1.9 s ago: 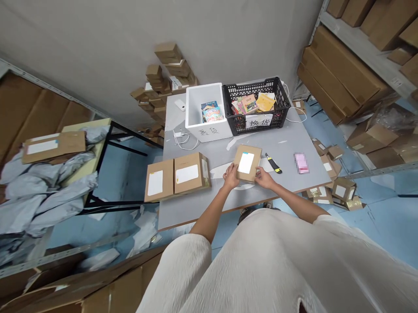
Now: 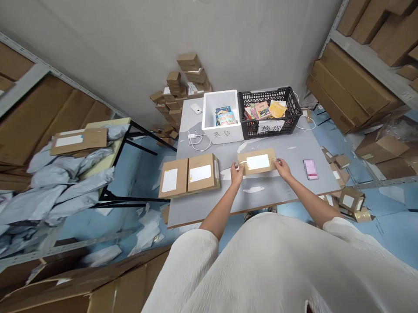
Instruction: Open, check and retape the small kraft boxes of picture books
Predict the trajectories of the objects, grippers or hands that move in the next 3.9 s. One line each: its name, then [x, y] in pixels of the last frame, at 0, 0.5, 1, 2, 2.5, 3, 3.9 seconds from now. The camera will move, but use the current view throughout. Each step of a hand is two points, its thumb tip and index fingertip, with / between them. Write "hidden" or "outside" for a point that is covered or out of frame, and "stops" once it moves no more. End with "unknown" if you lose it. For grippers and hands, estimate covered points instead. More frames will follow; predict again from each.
small kraft box with white label: [257, 162] [259, 171] [259, 173] [261, 174] [261, 174] [262, 163] [257, 163]
left hand: [242, 165]/[235, 162] [246, 172]/[241, 168] [246, 173]/[241, 169] [248, 177]/[242, 170] [250, 174]/[241, 165] [248, 165]/[244, 162] [260, 169]/[260, 161]
right hand: [274, 160]/[276, 159] [275, 168]/[276, 166] stops

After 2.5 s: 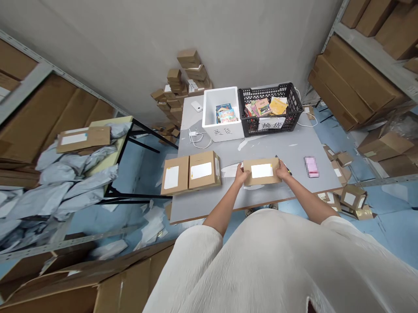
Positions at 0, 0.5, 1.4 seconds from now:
small kraft box with white label: [261, 171] [262, 160] [257, 160]
left hand: [250, 171]/[241, 162] [248, 162]/[244, 159] [260, 166]/[259, 158]

